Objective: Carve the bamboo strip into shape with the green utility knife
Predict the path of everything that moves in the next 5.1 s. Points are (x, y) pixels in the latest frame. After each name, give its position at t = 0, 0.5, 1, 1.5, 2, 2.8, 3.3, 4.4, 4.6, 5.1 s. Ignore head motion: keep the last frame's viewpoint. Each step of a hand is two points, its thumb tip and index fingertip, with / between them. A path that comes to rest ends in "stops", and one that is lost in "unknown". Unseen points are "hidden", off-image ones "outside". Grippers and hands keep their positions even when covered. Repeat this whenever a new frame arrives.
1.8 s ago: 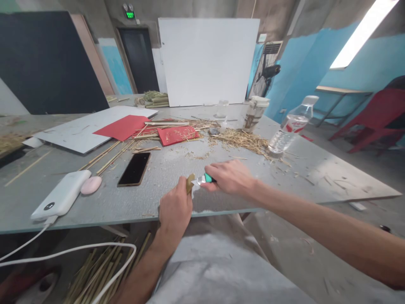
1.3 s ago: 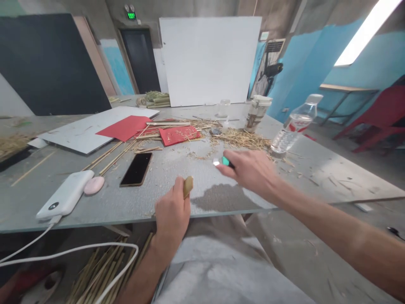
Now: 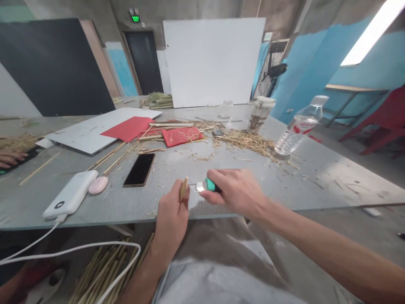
green utility knife: (210, 185) (210, 183) (204, 173) (198, 187) (198, 185) (197, 190) (200, 188) (211, 184) (211, 185) (221, 164)
short flat bamboo strip: (184, 191) (189, 193) (171, 190) (176, 191) (178, 191) (180, 191) (180, 191) (192, 186) stops
left hand: (187, 188)/(186, 199) (187, 193)/(190, 199) (176, 187)/(175, 199) (178, 192)/(180, 193) (179, 193)/(183, 192) (180, 197)/(185, 196) (180, 195)/(183, 196) (186, 193)/(188, 194) (186, 193)/(188, 194) (189, 192)/(190, 198)
right hand: (198, 190)/(215, 189) (198, 192)/(212, 185) (194, 173)/(211, 174) (186, 190)/(203, 190) (186, 188)/(204, 189) (186, 197)/(204, 193) (187, 192)/(206, 191) (200, 187)/(212, 190) (201, 187)/(212, 189) (213, 166)/(221, 174)

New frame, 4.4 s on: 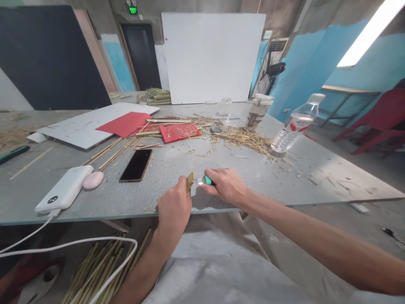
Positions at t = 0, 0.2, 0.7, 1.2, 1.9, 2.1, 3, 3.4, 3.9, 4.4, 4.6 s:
green utility knife: (208, 180) (207, 180) (218, 160) (215, 175) (214, 180) (214, 180) (228, 160) (210, 181) (245, 133) (213, 182) (212, 184)
short flat bamboo strip: (189, 182) (189, 181) (188, 183) (183, 179) (190, 186) (190, 186) (189, 189) (188, 186) (185, 195) (184, 187) (185, 188)
left hand: (183, 189)/(185, 189) (183, 188)/(185, 190) (186, 187)/(187, 194) (188, 182)/(185, 190) (193, 192)/(188, 191) (192, 192)/(188, 192) (192, 193)/(187, 198) (191, 190)/(184, 194) (196, 197)/(184, 206) (193, 190)/(183, 198) (192, 192)/(183, 199)
right hand: (197, 182)/(209, 185) (198, 182)/(209, 185) (210, 161)/(218, 170) (209, 179)/(217, 180) (207, 185)/(217, 185) (207, 186)/(217, 185) (219, 163)/(226, 170) (203, 186)/(214, 184) (234, 136)/(243, 149) (202, 189)/(220, 187) (202, 188)/(219, 187)

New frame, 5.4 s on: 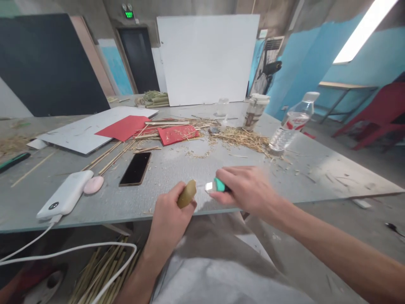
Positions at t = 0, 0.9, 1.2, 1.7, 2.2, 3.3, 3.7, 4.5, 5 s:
green utility knife: (220, 185) (219, 175) (209, 186) (205, 186) (222, 156) (200, 183) (200, 177) (205, 163) (195, 182)
short flat bamboo strip: (187, 194) (176, 188) (175, 188) (177, 191) (171, 186) (184, 189) (183, 190) (168, 190) (174, 197)
left hand: (190, 199)/(183, 204) (179, 192)/(170, 199) (179, 195)/(171, 201) (181, 197)/(173, 202) (184, 192)/(173, 198) (192, 183)/(190, 194) (189, 186)/(191, 193) (173, 183)/(171, 203) (182, 188)/(181, 203)
right hand: (209, 192)/(228, 188) (210, 177)/(229, 179) (197, 193)/(217, 190) (192, 192)/(212, 190) (213, 157)/(234, 164) (190, 186)/(204, 188) (191, 184)/(204, 180) (193, 166)/(212, 167) (184, 189)/(203, 184)

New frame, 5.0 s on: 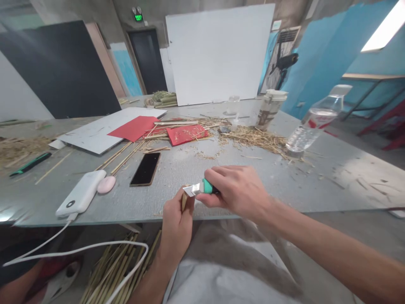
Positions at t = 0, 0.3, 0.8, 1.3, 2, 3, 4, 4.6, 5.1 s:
green utility knife: (208, 187) (209, 190) (225, 166) (214, 185) (239, 153) (244, 119) (215, 154) (216, 158) (205, 175)
short flat bamboo strip: (184, 201) (187, 203) (190, 194) (189, 199) (181, 192) (218, 245) (184, 176) (188, 176) (185, 182)
left hand: (192, 192)/(191, 208) (194, 199)/(195, 212) (201, 185)/(193, 208) (203, 192)/(195, 213) (193, 188)/(183, 211) (218, 218)/(203, 247) (192, 172)/(189, 181) (197, 173)/(200, 177) (204, 183)/(191, 188)
right hand: (196, 195)/(215, 188) (194, 196)/(216, 187) (215, 168)/(233, 171) (201, 195)/(220, 187) (224, 154)/(246, 160) (233, 129)/(250, 143) (209, 157)/(221, 161) (211, 161)/(217, 164) (202, 181)/(204, 175)

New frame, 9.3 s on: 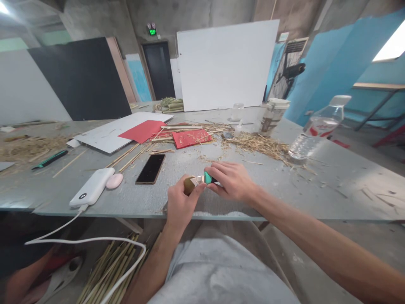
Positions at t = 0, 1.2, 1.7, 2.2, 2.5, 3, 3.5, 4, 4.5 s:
green utility knife: (208, 177) (212, 168) (207, 177) (205, 179) (205, 180) (204, 179) (202, 175) (203, 182) (203, 181)
left hand: (204, 181)/(193, 193) (197, 181)/(193, 184) (206, 183)/(197, 188) (203, 182)/(193, 193) (201, 181)/(194, 190) (200, 181)/(194, 185) (194, 178)/(189, 194) (205, 184)/(189, 191) (201, 183)/(194, 187)
right hand: (206, 187)/(206, 178) (209, 176)/(211, 172) (205, 187)/(205, 179) (202, 189)/(204, 181) (203, 189)/(204, 182) (202, 190)/(205, 184) (199, 182)/(205, 181) (201, 190)/(206, 187) (201, 191)/(206, 187)

